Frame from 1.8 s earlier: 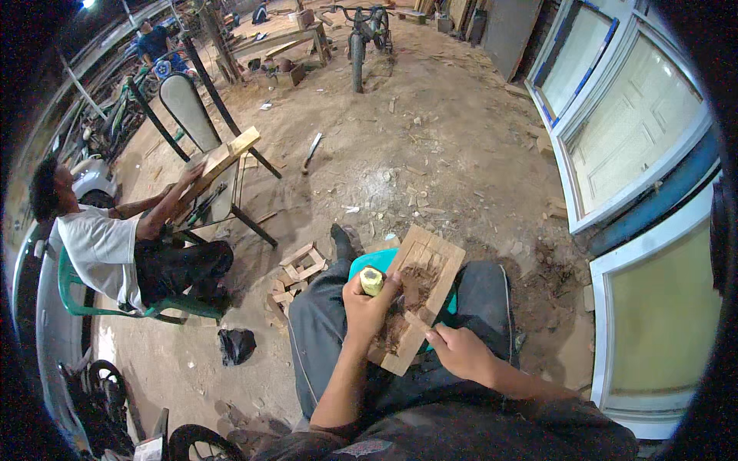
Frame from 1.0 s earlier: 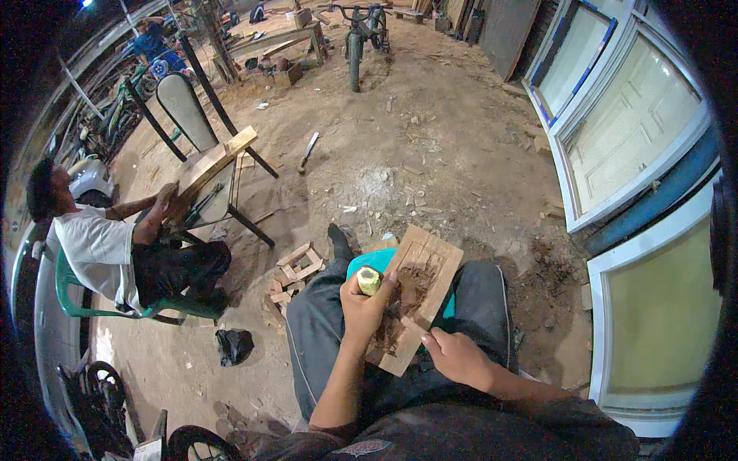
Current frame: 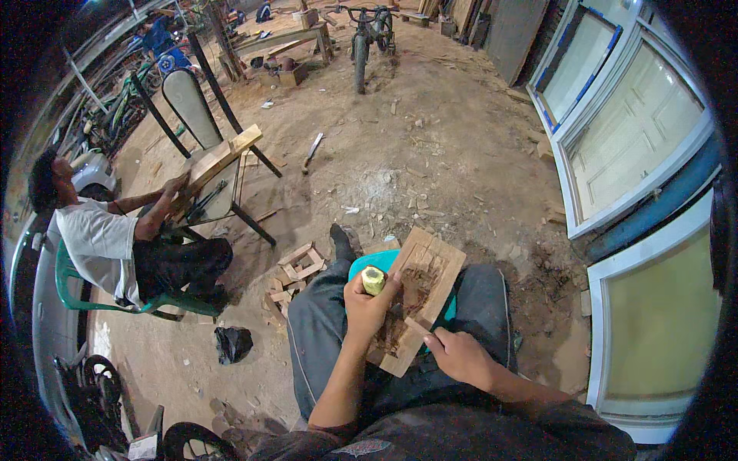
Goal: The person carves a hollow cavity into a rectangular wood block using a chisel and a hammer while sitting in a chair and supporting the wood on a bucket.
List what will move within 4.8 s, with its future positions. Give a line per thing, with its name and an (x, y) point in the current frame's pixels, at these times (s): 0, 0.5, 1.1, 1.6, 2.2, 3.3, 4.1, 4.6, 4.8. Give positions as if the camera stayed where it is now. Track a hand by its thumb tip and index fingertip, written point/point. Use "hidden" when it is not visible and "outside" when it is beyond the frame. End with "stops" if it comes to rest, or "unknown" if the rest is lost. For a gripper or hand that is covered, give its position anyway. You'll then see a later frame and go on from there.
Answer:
chisel with yellow handle: (374, 282) (375, 283) (373, 283) (374, 282) (374, 283) (368, 280) (356, 283) (388, 264) (391, 257)
hammer with wooden handle: (442, 343) (442, 342) (443, 340) (444, 340) (439, 345) (452, 340) (466, 306) (467, 308) (473, 305)
left hand: (397, 274)/(389, 285) (398, 274)/(388, 285) (397, 274)/(388, 284) (396, 275)/(388, 284) (396, 273)/(388, 282) (385, 271)/(378, 283) (380, 270)/(376, 273) (409, 264)/(404, 263) (413, 263)/(408, 261)
right hand: (429, 337)/(441, 344) (429, 336)/(440, 343) (431, 333)/(440, 339) (431, 334)/(442, 341) (426, 338)/(435, 346) (430, 337)/(438, 334) (464, 298)/(455, 307) (463, 298)/(454, 308) (470, 296)/(460, 305)

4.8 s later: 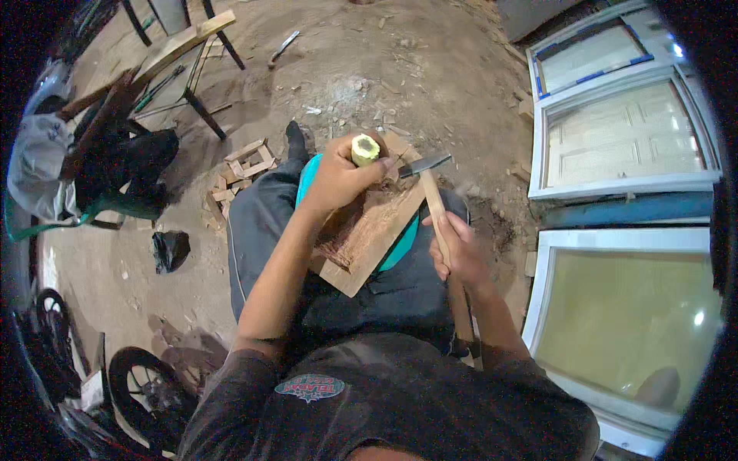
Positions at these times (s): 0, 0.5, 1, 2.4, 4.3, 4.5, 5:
chisel with yellow handle: (364, 153) (394, 151) (406, 157) (384, 133) (399, 141) (402, 146) (395, 140)
hammer with wooden handle: (442, 228) (482, 224) (495, 201) (525, 149) (549, 154) (530, 153) (553, 146)
left hand: (389, 164)/(384, 162) (410, 165)/(403, 163) (416, 170)/(410, 167) (402, 148)/(392, 147) (413, 157)/(408, 152) stops
right hand: (441, 218)/(426, 225) (479, 214)/(470, 212) (490, 196)/(493, 185) (519, 146)/(503, 143) (497, 157)/(503, 155) (515, 145)/(512, 153) (520, 148)/(517, 154)

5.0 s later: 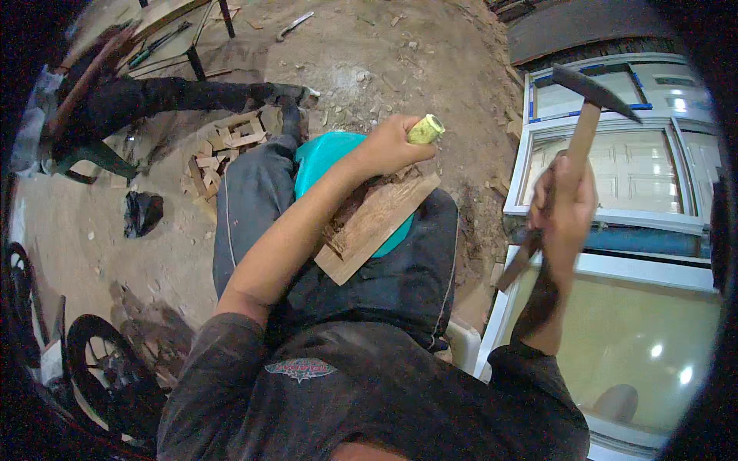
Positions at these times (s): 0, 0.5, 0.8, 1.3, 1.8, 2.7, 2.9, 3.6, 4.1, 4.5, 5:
chisel with yellow handle: (420, 134) (425, 136) (420, 136) (396, 121) (391, 135) (426, 159) stops
hammer with wooden handle: (570, 171) (470, 251) (441, 261) (439, 261) (437, 260) (518, 221) (544, 207) (547, 209) (550, 222) (521, 219) (527, 207)
left hand: (436, 155)/(429, 149) (437, 151)/(427, 147) (427, 146)/(415, 140) (421, 118)/(408, 127) (419, 143)/(405, 145) (439, 177)/(431, 172) (433, 173)/(426, 168) (435, 174)/(428, 169) (437, 174)/(430, 169) (434, 173)/(425, 170) (431, 174)/(421, 170)
right hand: (545, 166)/(536, 170) (464, 240)/(461, 245) (435, 255)/(431, 265) (430, 255)/(431, 264) (427, 254)/(428, 262) (512, 219)/(503, 215) (540, 206)/(527, 203) (551, 203)/(536, 198) (535, 213)/(518, 205) (520, 203)/(517, 200) (520, 196)/(518, 198)

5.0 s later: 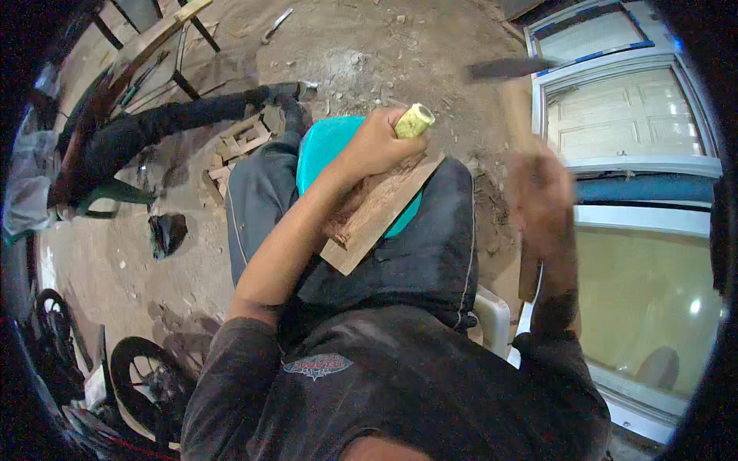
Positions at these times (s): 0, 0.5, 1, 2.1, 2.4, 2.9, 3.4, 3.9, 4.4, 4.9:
chisel with yellow handle: (409, 126) (415, 122) (419, 117) (422, 128) (423, 126) (424, 127) (425, 129) (429, 128) (390, 104) (406, 120)
hammer with wooden handle: (527, 159) (578, 154) (504, 163) (547, 160) (528, 160) (541, 167) (533, 169) (550, 167) (564, 174) (538, 165)
left hand: (421, 142)/(411, 140) (429, 137)/(418, 136) (431, 134)/(420, 130) (432, 144)/(423, 140) (433, 144)/(424, 141) (436, 146)/(430, 140) (436, 143)/(429, 141) (436, 146)/(429, 145) (412, 115)/(403, 118) (425, 135)/(417, 131)
right hand: (516, 147)/(516, 150) (584, 134)/(552, 125) (504, 149)/(498, 149) (538, 141)/(523, 144) (525, 143)/(516, 153) (527, 150)/(514, 151) (533, 144)/(522, 148) (526, 146)/(516, 149) (563, 154)/(550, 160) (540, 149)/(526, 162)

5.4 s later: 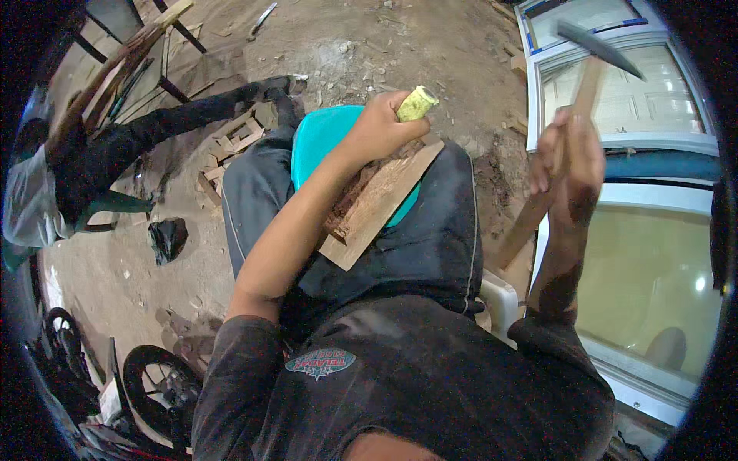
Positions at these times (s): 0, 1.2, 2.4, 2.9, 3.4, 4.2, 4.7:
chisel with yellow handle: (411, 109) (415, 109) (367, 93) (365, 88) (362, 99) (353, 170) (357, 173)
hammer with wooden handle: (570, 136) (498, 153) (516, 174) (471, 204) (484, 210) stops
left hand: (428, 126)/(418, 123) (427, 124)/(417, 120) (395, 92)/(382, 102) (397, 71)/(387, 84) (394, 86)/(384, 88) (381, 151)/(375, 152) (389, 159)/(381, 161)
right hand: (571, 120)/(552, 128) (504, 131)/(506, 134) (508, 166)/(504, 173) (461, 197)/(458, 206) (470, 202)/(470, 209) (472, 204)/(468, 209) (479, 202)/(472, 212)

